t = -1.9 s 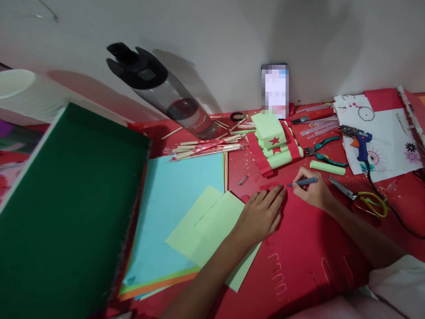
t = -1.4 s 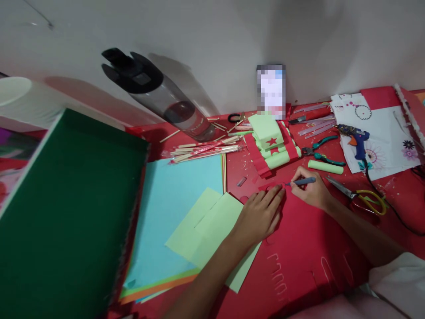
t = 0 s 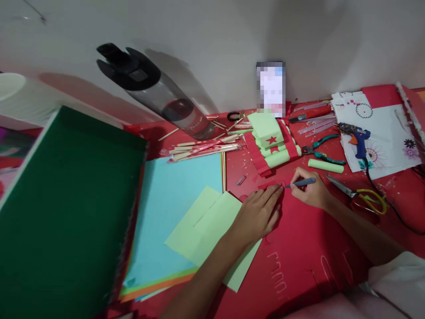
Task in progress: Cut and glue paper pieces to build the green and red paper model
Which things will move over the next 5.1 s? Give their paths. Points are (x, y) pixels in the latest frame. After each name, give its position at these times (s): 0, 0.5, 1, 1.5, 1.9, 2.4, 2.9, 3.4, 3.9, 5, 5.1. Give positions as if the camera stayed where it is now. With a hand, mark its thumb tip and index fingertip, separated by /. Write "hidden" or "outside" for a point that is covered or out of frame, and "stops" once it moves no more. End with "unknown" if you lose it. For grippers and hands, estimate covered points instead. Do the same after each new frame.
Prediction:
left hand: (278, 205)/(283, 188) (277, 205)/(283, 188) (275, 203)/(281, 188) (271, 203)/(280, 190) (271, 203)/(279, 191) (271, 203)/(279, 191) (271, 203)/(279, 191) (271, 203)/(279, 191) (271, 204)/(280, 190) (286, 205)/(284, 187) (286, 205)/(284, 187)
right hand: (292, 187)/(295, 186) (291, 189)/(294, 188) (291, 189)/(293, 188) (290, 189)/(292, 189) (289, 190)/(291, 189) (287, 190)/(290, 189) (286, 190)/(288, 190) (287, 190)/(288, 189) (290, 180)/(286, 182) (289, 182)/(283, 181) (292, 180)/(283, 176)

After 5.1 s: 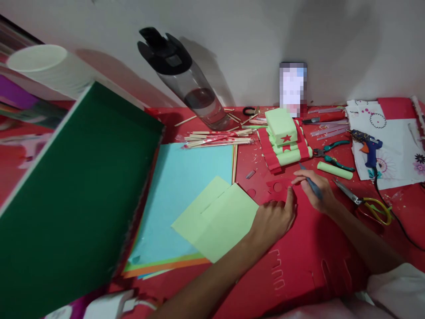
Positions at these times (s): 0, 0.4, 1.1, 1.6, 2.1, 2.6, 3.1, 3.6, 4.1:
gray-blue pen: (312, 184) (304, 173) (295, 174) (296, 176) (297, 176) (298, 175) (298, 175) (301, 173) (301, 172)
left hand: (291, 205)/(290, 187) (290, 206)/(293, 189) (299, 209)/(296, 187) (298, 209)/(293, 188) (298, 208)/(293, 188) stops
right hand: (301, 181)/(292, 176) (292, 178)/(291, 178) (290, 182)/(286, 184) (290, 182)/(286, 184) (289, 182)/(286, 185) (290, 182)/(286, 182) (290, 180)/(287, 181) (290, 178)/(288, 179) (290, 177)/(289, 178)

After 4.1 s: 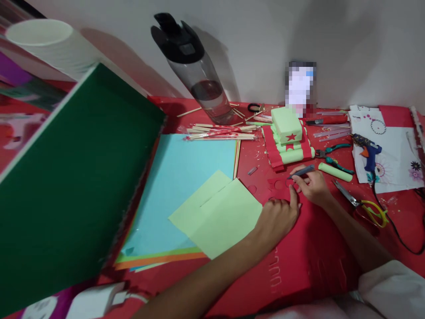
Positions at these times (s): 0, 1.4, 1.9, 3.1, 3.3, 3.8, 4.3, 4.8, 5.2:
gray-blue pen: (302, 172) (305, 170) (305, 169) (303, 171) (302, 172) (311, 166) (311, 168) (302, 175) (299, 176)
small translucent pen cap: (252, 170) (252, 170) (252, 170) (252, 170) (252, 170) (252, 170) (259, 173) (267, 176) (273, 179)
left hand: (295, 205)/(290, 186) (295, 203)/(291, 186) (294, 202)/(291, 186) (293, 201)/(292, 191) (292, 202)/(292, 192) (292, 199)/(291, 190) (262, 177)/(259, 176) (254, 172)/(252, 175) (272, 183)/(268, 187)
right hand: (291, 176)/(290, 177) (293, 173)/(293, 176) (294, 173)/(295, 176) (291, 175)/(290, 177) (291, 176)/(289, 178) (303, 166)/(300, 169) (303, 167)/(302, 170) (300, 174)/(297, 174) (296, 176)/(299, 174)

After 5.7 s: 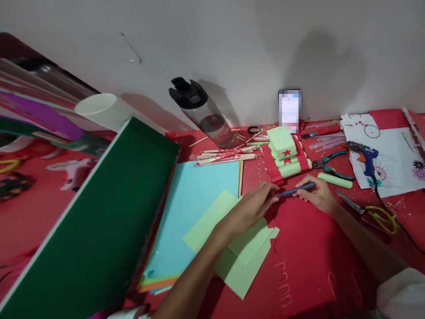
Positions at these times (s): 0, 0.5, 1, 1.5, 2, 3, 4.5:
gray-blue pen: (296, 191) (295, 196) (255, 165) (253, 169) (252, 179) stops
red paper sheet with cutouts: (313, 250) (313, 250) (313, 250) (313, 250) (313, 250) (313, 250) (317, 262)
left hand: (277, 197)/(279, 195) (287, 200)/(289, 201) (249, 177)/(253, 167) (253, 183)/(253, 181) (290, 200)/(288, 192) (284, 198)/(285, 198) (285, 202)/(284, 197)
right hand: (294, 192)/(295, 189) (291, 201)/(290, 195) (296, 187)/(297, 184) (299, 185)/(298, 183) (302, 195)/(291, 189) (301, 194)/(289, 189) (292, 204)/(292, 191)

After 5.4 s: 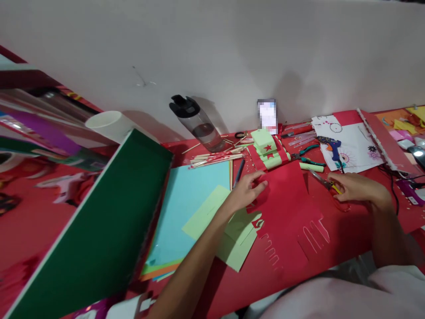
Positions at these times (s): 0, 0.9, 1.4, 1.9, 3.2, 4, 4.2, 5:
red paper sheet with cutouts: (289, 219) (271, 207) (246, 145) (246, 148) (243, 155) (242, 165) (246, 166) (245, 167)
scissors with yellow and red handles: (330, 186) (307, 175) (327, 154) (294, 172) (281, 195) stops
left hand: (268, 181)/(267, 182) (245, 179)/(245, 185) (222, 160)/(217, 157) (270, 173)/(272, 180) (266, 172)/(270, 186) (265, 174)/(270, 186) (265, 174)/(270, 189) (267, 174)/(270, 190)
right hand: (339, 195)/(331, 188) (319, 201)/(298, 177) (333, 149)/(312, 151) (284, 178)/(287, 174) (276, 196)/(275, 199) (273, 201)/(274, 196) stops

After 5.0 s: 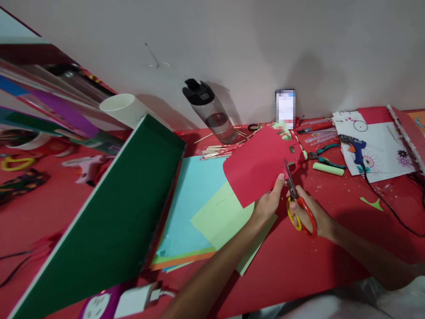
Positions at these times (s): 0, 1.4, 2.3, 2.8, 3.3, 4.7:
red paper sheet with cutouts: (260, 164) (258, 167) (256, 165) (257, 162) (258, 163) (261, 143)
right hand: (285, 205)/(287, 201) (290, 202)/(291, 201) (291, 201)/(296, 202) (293, 204)/(294, 200) (292, 200)/(294, 200) (300, 205)/(295, 201)

